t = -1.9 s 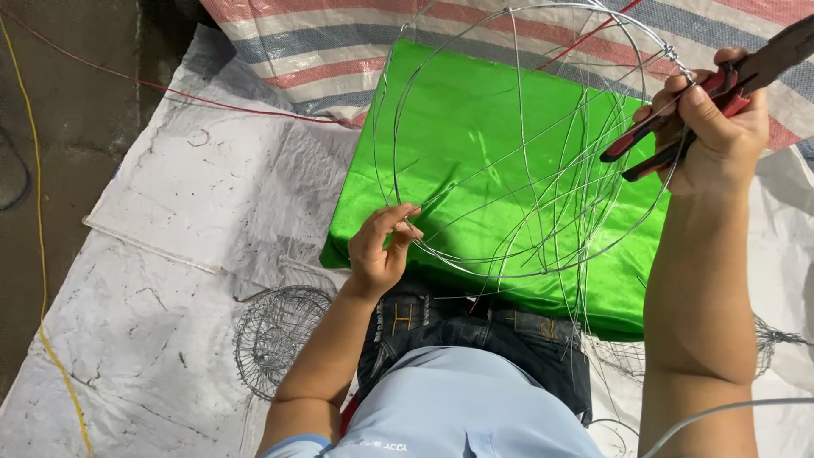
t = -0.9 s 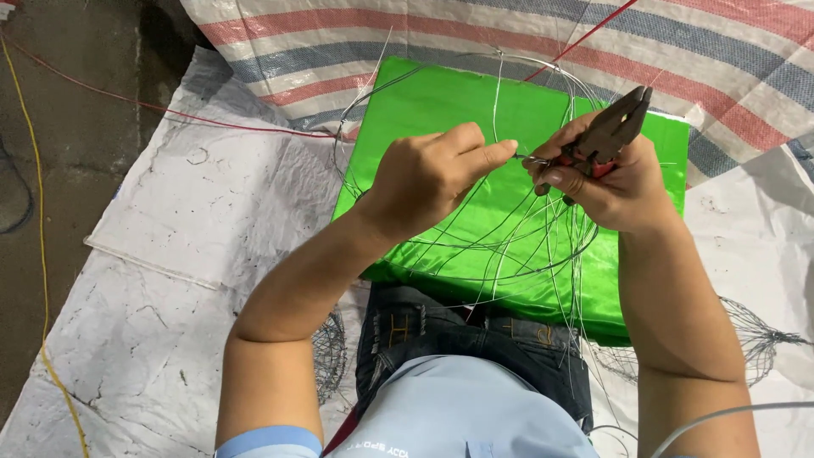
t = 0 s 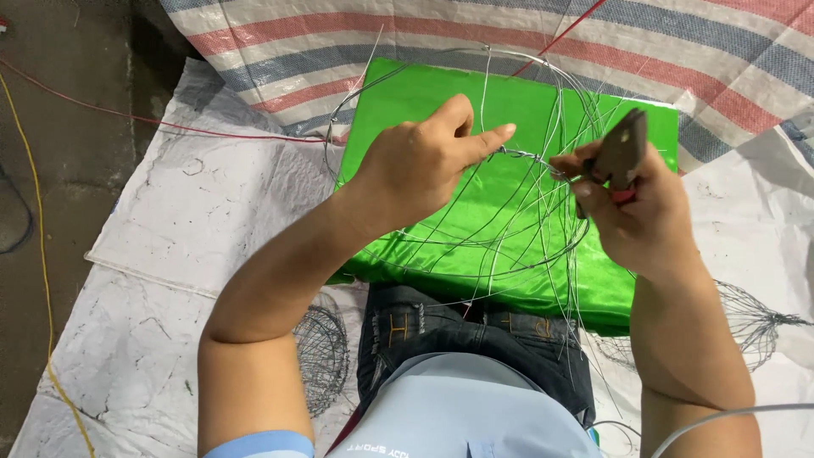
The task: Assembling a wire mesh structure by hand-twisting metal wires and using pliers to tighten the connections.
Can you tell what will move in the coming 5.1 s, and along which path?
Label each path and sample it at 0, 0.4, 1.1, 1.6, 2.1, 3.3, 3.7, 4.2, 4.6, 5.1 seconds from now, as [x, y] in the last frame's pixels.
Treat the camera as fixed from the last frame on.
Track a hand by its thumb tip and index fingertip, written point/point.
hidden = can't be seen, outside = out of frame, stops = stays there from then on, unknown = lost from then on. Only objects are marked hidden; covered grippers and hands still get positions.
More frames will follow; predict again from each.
red-handled pliers: [616, 163] [612, 161] [494, 248] [494, 243] [485, 239] [501, 251] [608, 173] [635, 126] [627, 129] [629, 138]
wire hoop frame: [464, 159] [464, 157] [472, 159] [478, 160] [480, 162] [477, 160] [477, 166] [474, 166] [475, 170] [479, 171]
left hand: [459, 150]/[506, 129] [474, 139]/[491, 122] [494, 159]/[523, 142] [506, 179]/[535, 145] [505, 175]/[528, 143] [484, 154]/[514, 133] [493, 165]/[509, 114] [494, 162]/[520, 99] [500, 162]/[532, 105] [503, 166]/[545, 112]
right hand: [581, 187]/[590, 155] [578, 172]/[594, 145] [485, 266]/[466, 232] [472, 259]/[468, 235] [459, 253]/[463, 224] [491, 281]/[475, 232] [622, 185]/[613, 138] [613, 143]/[589, 93] [614, 133]/[617, 108] [635, 128]/[641, 124]

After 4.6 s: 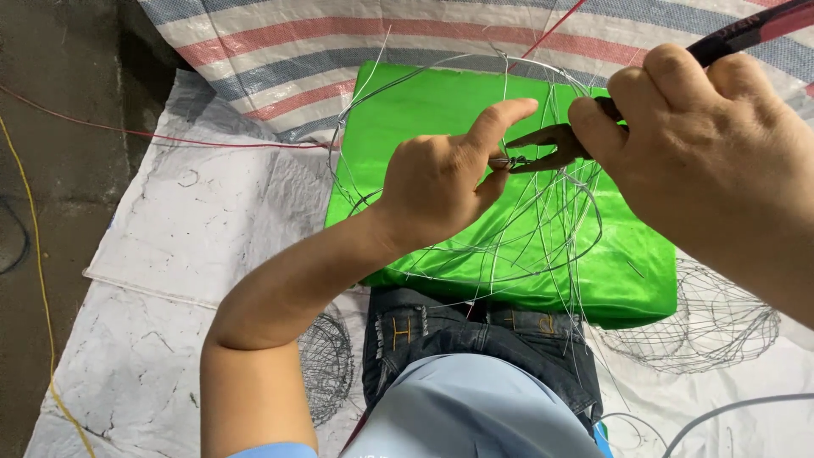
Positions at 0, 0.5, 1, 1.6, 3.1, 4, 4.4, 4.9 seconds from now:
red-handled pliers: [617, 117] [620, 126] [628, 131] [645, 144] [700, 187] [639, 254] [596, 246] [539, 214]
wire hoop frame: [471, 165] [475, 166] [476, 169] [480, 173] [498, 185] [508, 179] [495, 116] [503, 109]
left hand: [494, 157]/[523, 98] [498, 161]/[536, 105] [511, 159]/[546, 114] [530, 180]/[573, 143] [540, 200]/[579, 175] [513, 202]/[550, 166] [497, 163]/[508, 150] [464, 162]/[441, 153]
right hand: [604, 122]/[606, 97] [625, 116]/[631, 112] [634, 114]/[643, 109] [654, 130]/[655, 116] [722, 181]/[719, 172] [648, 295]/[611, 261] [587, 273]/[556, 233] [537, 206]/[517, 184]

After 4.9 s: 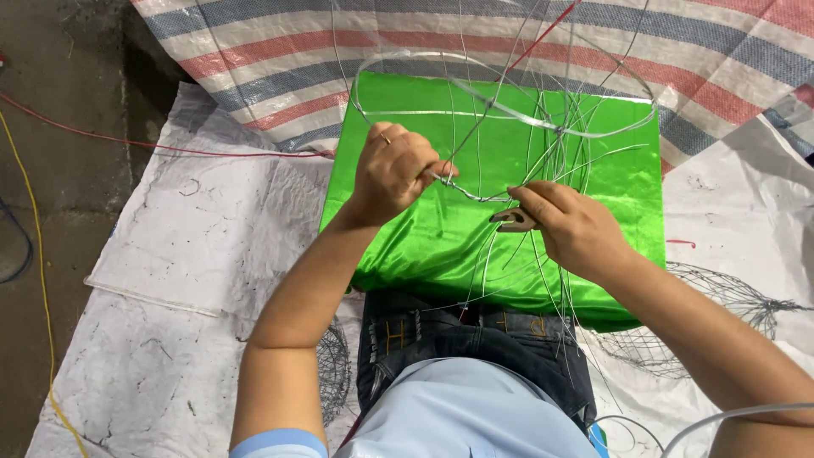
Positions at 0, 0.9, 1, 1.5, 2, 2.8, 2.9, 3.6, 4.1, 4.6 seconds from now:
red-handled pliers: [534, 219] [512, 243] [513, 246] [517, 256] [548, 249] [492, 232] stops
wire hoop frame: [496, 114] [454, 159] [457, 156] [460, 166] [473, 154] [465, 110] [466, 108] [467, 118] [456, 120] [457, 116]
left hand: [457, 168]/[434, 159] [415, 231]/[423, 220] [426, 227]/[434, 218] [446, 228]/[450, 226] [452, 218]/[455, 204] [464, 178]/[462, 157] [466, 179]/[464, 158] [470, 181]/[466, 161] stops
right hand: [532, 211]/[512, 189] [519, 243]/[499, 231] [520, 245]/[499, 235] [529, 252]/[505, 244] [565, 246]/[534, 222] [480, 252]/[482, 217] [478, 248]/[479, 218] [473, 247]/[476, 222] [472, 247]/[478, 225] [480, 246]/[487, 223]

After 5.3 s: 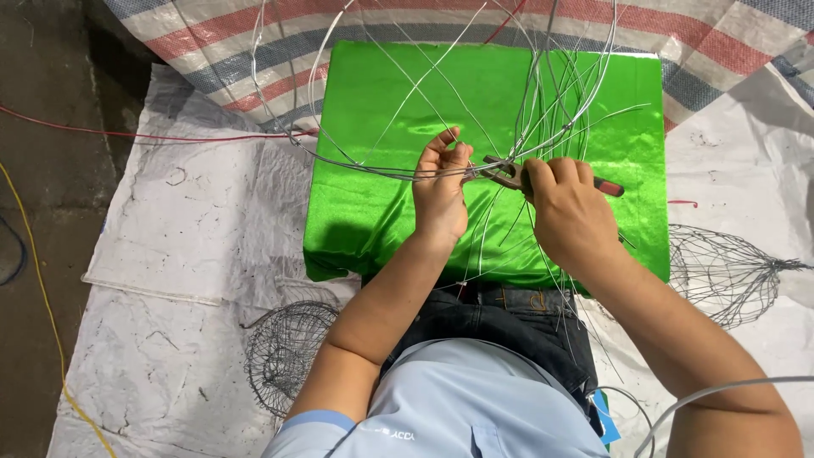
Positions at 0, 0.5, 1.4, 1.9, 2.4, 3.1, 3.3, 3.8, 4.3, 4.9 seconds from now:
red-handled pliers: [541, 181] [525, 178] [524, 177] [529, 222] [518, 228] [512, 224] [511, 235] [494, 239] [499, 233] [500, 231]
wire hoop frame: [439, 76] [435, 80] [444, 76] [455, 76] [476, 83] [448, 82] [443, 68] [475, 78] [528, 98] [537, 100]
left hand: [462, 144]/[454, 131] [463, 144]/[455, 131] [463, 144]/[458, 137] [466, 134]/[463, 121] [475, 138]/[472, 122] [433, 123]/[433, 118] [428, 125]/[431, 115] [451, 136]/[457, 118] [472, 142]/[478, 127] [481, 144]/[489, 133]
right hand: [530, 195]/[534, 166] [531, 185]/[529, 169] [538, 177]/[526, 158] [521, 232]/[507, 229] [511, 227]/[499, 235] [505, 242]/[508, 239] [500, 256]/[497, 240] [483, 245]/[464, 237] [489, 243]/[481, 243] [490, 249]/[484, 252]

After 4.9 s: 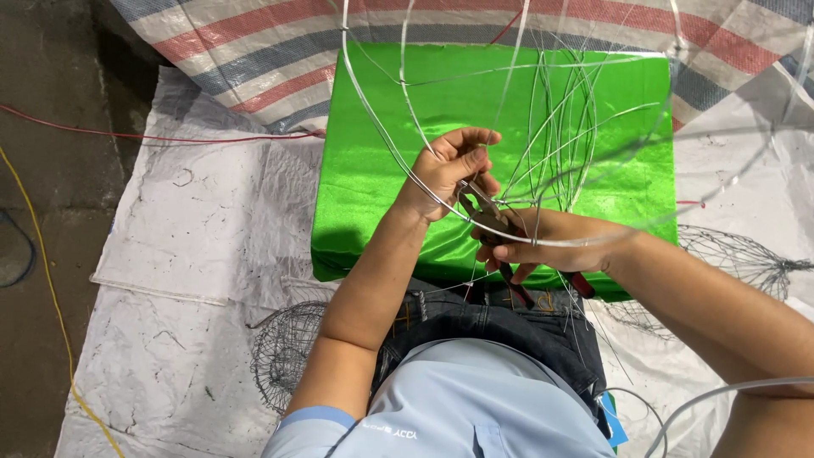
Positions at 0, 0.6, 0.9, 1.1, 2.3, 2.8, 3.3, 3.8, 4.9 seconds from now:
red-handled pliers: [504, 232] [506, 230] [507, 231] [514, 230] [515, 236] [509, 240] [503, 251] [493, 253] [495, 255]
wire hoop frame: [541, 102] [536, 90] [547, 89] [547, 91] [548, 102] [546, 104] [544, 110] [545, 112] [549, 119]
left hand: [485, 146]/[493, 134] [487, 141]/[496, 127] [490, 147]/[498, 133] [497, 155]/[507, 135] [494, 149]/[502, 137] [496, 155]/[500, 140] [498, 155]/[501, 140] [503, 163]/[503, 145] [503, 164]/[503, 149]
right hand: [494, 250]/[488, 253] [500, 243]/[491, 242] [498, 245]/[488, 242] [511, 247]/[486, 234] [506, 242]/[505, 250] [501, 257]/[484, 236] [503, 265]/[488, 233] [485, 263]/[477, 233] [478, 263]/[481, 238]

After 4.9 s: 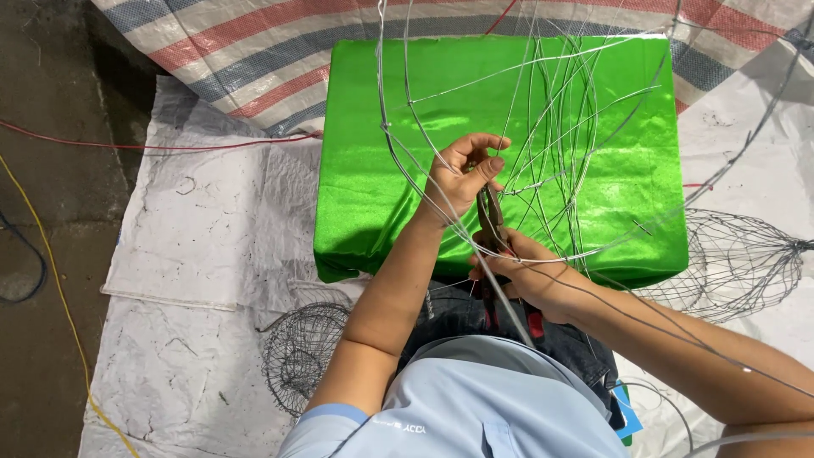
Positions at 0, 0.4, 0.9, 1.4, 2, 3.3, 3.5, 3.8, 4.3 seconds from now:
red-handled pliers: [499, 249] [503, 247] [495, 246] [519, 254] [505, 299] [546, 160] [541, 160] [529, 158] [528, 151]
wire hoop frame: [547, 108] [536, 102] [533, 100] [494, 70] [468, 66] [461, 78] [459, 80] [439, 97] [436, 96]
left hand: [502, 157]/[502, 141] [496, 152]/[495, 133] [496, 156]/[494, 137] [472, 131]/[468, 109] [454, 130]/[446, 103] [460, 164]/[460, 141] [459, 161]/[461, 144] [446, 156]/[451, 147] [448, 178]/[435, 164]
right hand: [481, 258]/[484, 232] [490, 261]/[488, 233] [479, 252]/[485, 225] [509, 258]/[508, 228] [499, 308]/[482, 285] [525, 151]/[545, 144] [517, 155]/[542, 148] [507, 149]/[530, 142] [512, 144]/[531, 139]

